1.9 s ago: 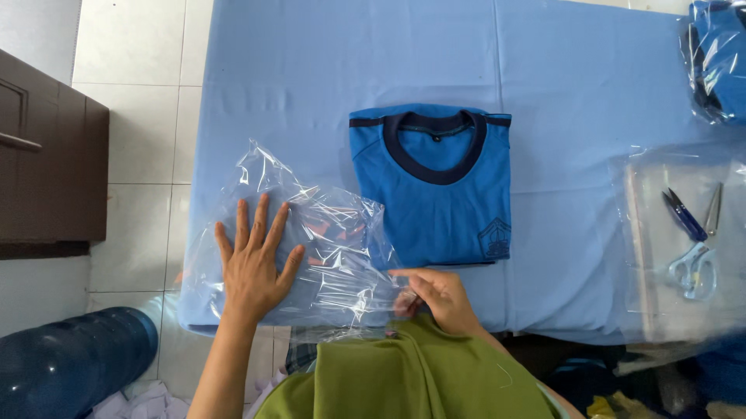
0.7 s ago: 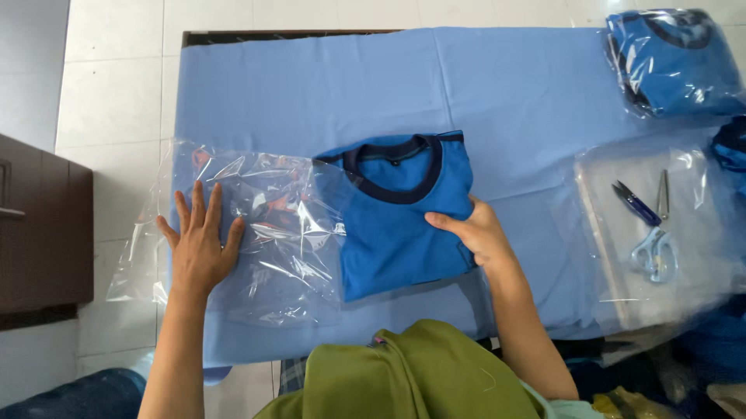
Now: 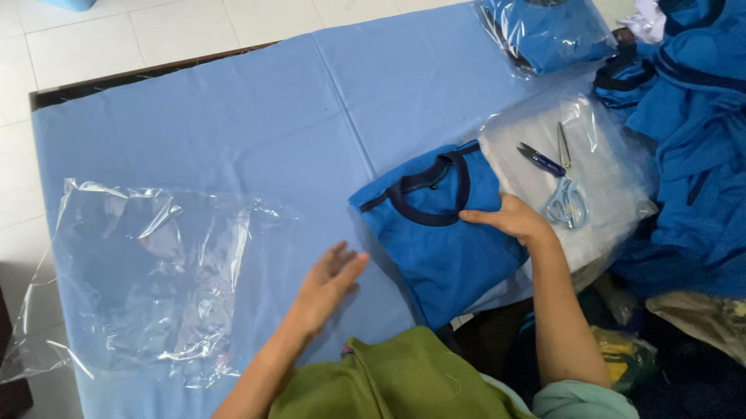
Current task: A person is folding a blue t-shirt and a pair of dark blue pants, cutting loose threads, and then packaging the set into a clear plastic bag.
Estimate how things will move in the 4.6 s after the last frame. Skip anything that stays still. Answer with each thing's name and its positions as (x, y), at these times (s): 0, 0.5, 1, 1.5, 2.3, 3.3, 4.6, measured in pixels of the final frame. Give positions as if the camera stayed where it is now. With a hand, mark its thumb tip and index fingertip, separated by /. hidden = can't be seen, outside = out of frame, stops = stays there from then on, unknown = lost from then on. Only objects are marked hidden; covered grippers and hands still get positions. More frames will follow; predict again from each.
folded blue t-shirt and dark blue pants set: (443, 233) (445, 221) (432, 223) (428, 217) (460, 211) (327, 293) (316, 281)
clear plastic bag: (146, 285) (146, 285) (146, 285) (146, 285) (160, 283) (147, 310) (135, 343)
left hand: (360, 258)/(340, 248) (448, 245)/(410, 240) (439, 241)/(397, 241) (355, 307)/(340, 266) (257, 324)/(259, 316) (201, 320)/(227, 295) (283, 375)/(258, 317)
right hand: (456, 227)/(474, 206) (456, 235)/(483, 214) (430, 250)/(463, 212) (417, 255)/(467, 208) (452, 246)/(477, 193) (373, 344)/(342, 277) (341, 331)/(332, 267)

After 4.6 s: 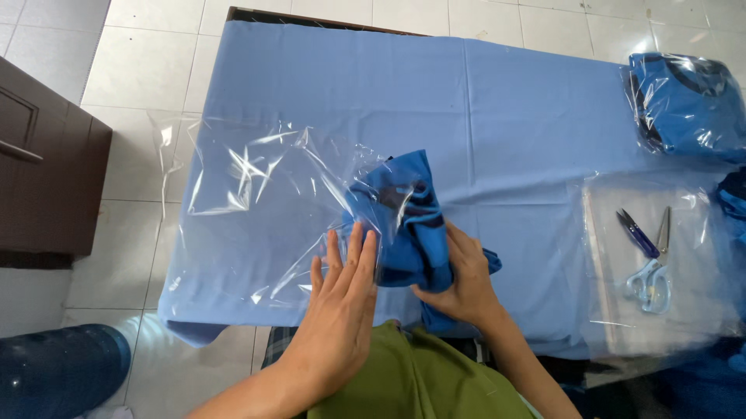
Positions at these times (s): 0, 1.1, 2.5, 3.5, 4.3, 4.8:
folded blue t-shirt and dark blue pants set: (414, 236) (457, 264) (422, 233) (455, 213) (500, 218) (503, 215)
clear plastic bag: (277, 212) (277, 210) (340, 145) (485, 142) (549, 176) (501, 218)
left hand: (366, 296)/(369, 238) (328, 253)/(352, 252) (362, 285)/(419, 261) (439, 252)/(414, 195) (461, 297)/(478, 278) (465, 300)/(449, 252)
right hand: (412, 291)/(429, 233) (467, 286)/(468, 259) (423, 280)/(442, 222) (440, 267)/(455, 241) (467, 263)/(488, 236) (486, 246)/(497, 231)

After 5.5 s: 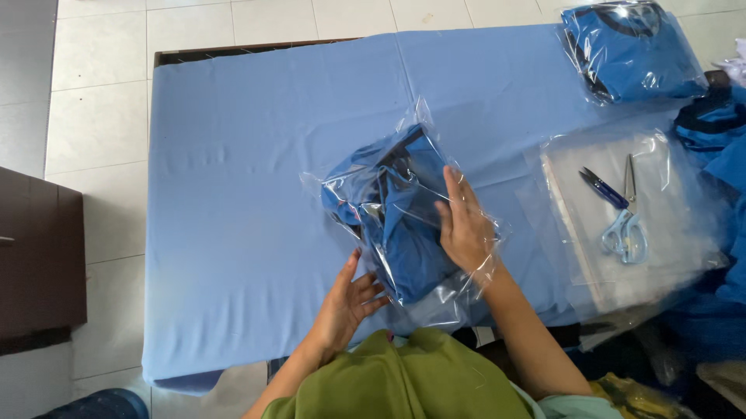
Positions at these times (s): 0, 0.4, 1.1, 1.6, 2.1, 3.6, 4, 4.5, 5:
folded blue t-shirt and dark blue pants set: (402, 212) (402, 214) (388, 216) (396, 217) (396, 214) (396, 215) (394, 210) (396, 185) (393, 186)
clear plastic bag: (406, 219) (403, 218) (389, 222) (394, 223) (395, 220) (393, 218) (394, 219) (402, 203) (396, 201)
left hand: (357, 266)/(361, 252) (379, 274)/(357, 253) (378, 276)/(351, 250) (341, 245)/(339, 244) (361, 252)/(336, 247) (359, 236)/(358, 248) (367, 250)/(338, 237) (391, 279)/(364, 260) (382, 272)/(364, 263)
right hand: (443, 216)/(449, 175) (398, 214)/(401, 179) (343, 224)/(336, 202) (348, 228)/(334, 205) (337, 235)/(320, 211) (330, 224)/(320, 212) (399, 286)/(382, 232) (413, 253)/(379, 211) (406, 266)/(393, 206)

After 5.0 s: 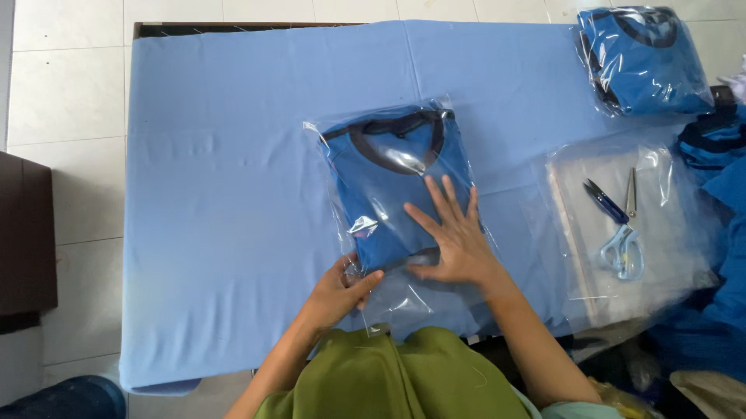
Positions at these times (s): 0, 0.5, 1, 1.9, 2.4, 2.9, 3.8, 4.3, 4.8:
folded blue t-shirt and dark blue pants set: (399, 190) (417, 145) (388, 172) (388, 183) (386, 190) (387, 194) (387, 203) stops
clear plastic bag: (402, 207) (424, 151) (395, 185) (400, 198) (396, 204) (393, 208) (387, 203) stops
left hand: (384, 282)/(364, 269) (514, 288)/(536, 225) (412, 263)/(410, 219) (389, 330)/(402, 304) (374, 333)/(379, 326) (350, 331)/(353, 322) (324, 259)/(327, 262) (315, 264)/(303, 249) (377, 250)/(354, 208)
right hand: (408, 275)/(400, 213) (419, 232)/(400, 220) (455, 237)/(443, 238) (515, 251)/(526, 237) (514, 269)/(527, 250) (489, 274)/(487, 274) (465, 244)/(469, 261) (513, 237)/(519, 223) (411, 244)/(450, 199)

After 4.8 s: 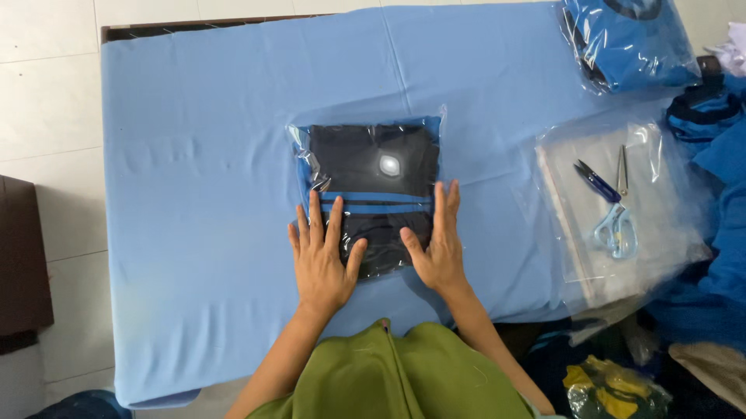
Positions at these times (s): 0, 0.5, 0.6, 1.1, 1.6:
folded blue t-shirt and dark blue pants set: (371, 198) (371, 196) (371, 194) (378, 204) (440, 197)
clear plastic bag: (371, 198) (371, 196) (371, 194) (382, 205) (437, 198)
left hand: (366, 246)/(340, 205) (368, 247)/(343, 205) (367, 245)/(343, 204) (304, 246)/(287, 211) (276, 238)/(254, 205)
right hand: (400, 237)/(436, 189) (402, 233)/(442, 189) (414, 228)/(450, 185) (445, 194)/(468, 202) (402, 264)/(406, 243)

